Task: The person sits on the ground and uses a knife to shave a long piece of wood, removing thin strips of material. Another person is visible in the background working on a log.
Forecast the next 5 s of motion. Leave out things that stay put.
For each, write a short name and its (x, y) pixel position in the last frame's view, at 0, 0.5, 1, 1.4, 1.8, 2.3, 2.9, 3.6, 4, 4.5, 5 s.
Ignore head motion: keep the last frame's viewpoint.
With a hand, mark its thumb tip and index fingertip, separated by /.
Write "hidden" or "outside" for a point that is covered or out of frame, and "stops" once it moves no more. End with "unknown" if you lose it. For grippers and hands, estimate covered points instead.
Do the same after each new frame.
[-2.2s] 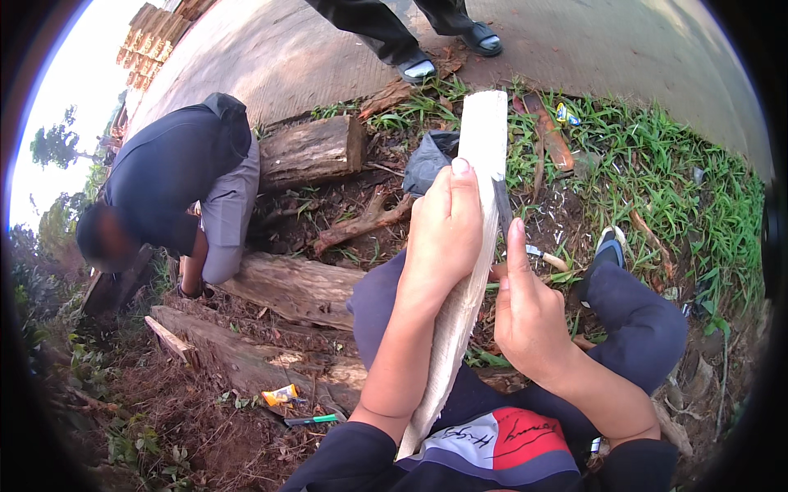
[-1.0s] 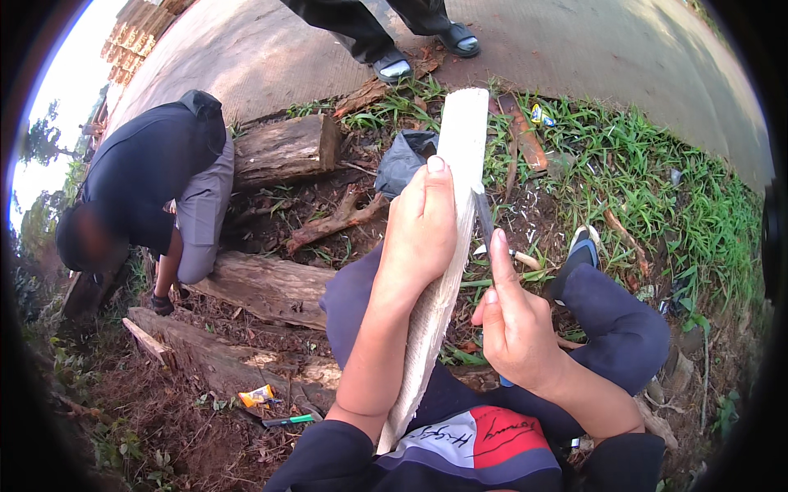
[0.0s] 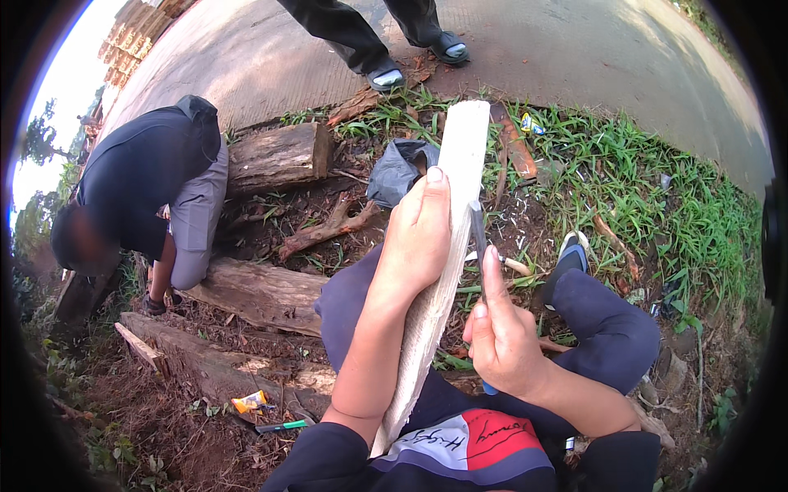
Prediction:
long pale piece of wood: (443, 283) (443, 283) (441, 288) (443, 289) (447, 289) (445, 287) (452, 291) (449, 258) (452, 261) (426, 294) (436, 291)
knife with blue handle: (480, 242) (478, 236) (484, 232) (482, 246) (492, 221) (492, 236) (504, 209) (488, 218) (490, 239) (471, 249) (480, 227)
left hand: (434, 168)/(460, 192) (431, 168)/(460, 194) (435, 169)/(460, 195) (436, 172)/(464, 198) (439, 172)/(467, 200) (442, 169)/(470, 198) (441, 170)/(471, 194) (437, 171)/(467, 184) (435, 164)/(469, 178) (420, 169)/(454, 200) (424, 164)/(464, 196)
right hand: (484, 301)/(494, 238) (480, 305)/(490, 239) (489, 303)/(498, 238) (482, 308)/(496, 244) (485, 301)/(502, 231) (496, 302)/(506, 235) (500, 286)/(511, 215) (489, 289)/(499, 223) (491, 297)/(501, 232) (476, 313)/(486, 250) (485, 301)/(488, 236)

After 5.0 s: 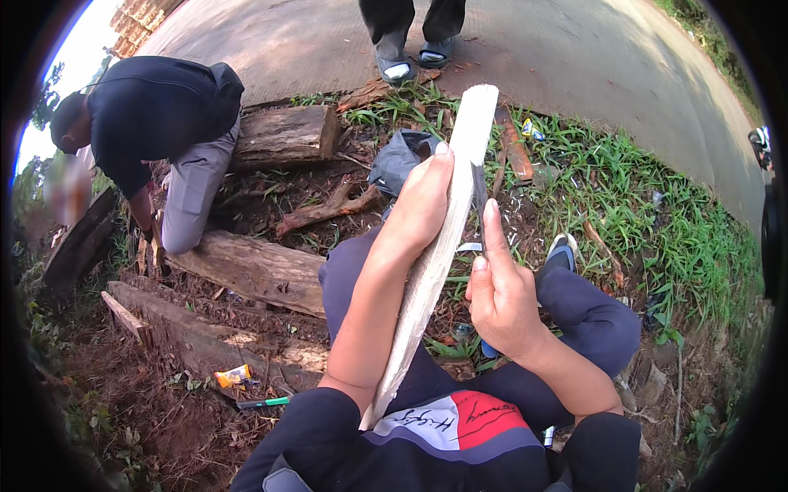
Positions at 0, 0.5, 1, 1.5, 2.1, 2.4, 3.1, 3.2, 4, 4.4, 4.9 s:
long pale piece of wood: (437, 261) (443, 262) (444, 266) (448, 265) (454, 266) (454, 264) (449, 263) (451, 262) (451, 267) stops
knife with blue handle: (481, 204) (491, 206) (496, 214) (501, 207) (515, 186) (518, 169) (509, 186) (512, 181) (518, 159) (514, 185) (516, 171)
left hand: (437, 145)/(468, 178) (446, 145)/(474, 181) (457, 142)/(482, 185) (457, 150)/(488, 181) (464, 143)/(497, 173) (464, 150)/(496, 174) (455, 146)/(484, 185) (455, 145)/(486, 183) (457, 153)/(489, 172) (463, 155)/(495, 168) (461, 148)/(492, 193)
right hand: (481, 273)/(488, 212) (486, 275)/(499, 209) (498, 267)/(509, 204) (499, 260)/(512, 198) (507, 249)/(521, 187) (507, 244)/(522, 179) (505, 252)/(516, 187) (504, 248)/(515, 183) (508, 239)/(520, 174) (511, 241)/(521, 179) (516, 231)/(526, 168)

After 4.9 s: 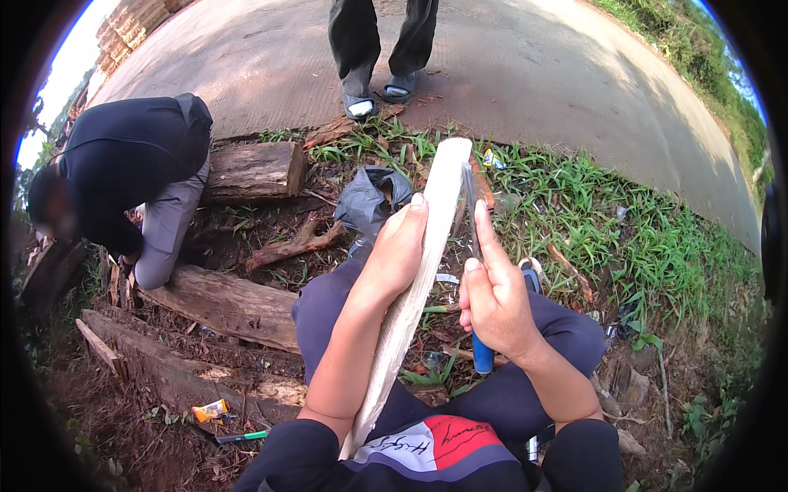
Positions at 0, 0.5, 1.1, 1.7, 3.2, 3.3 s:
long pale piece of wood: (412, 303) (412, 301) (426, 267) (423, 254) (424, 262) (424, 263)
left hand: (419, 186)/(450, 226) (415, 189)/(441, 230) (417, 187)/(442, 204) (421, 189)/(445, 212) stops

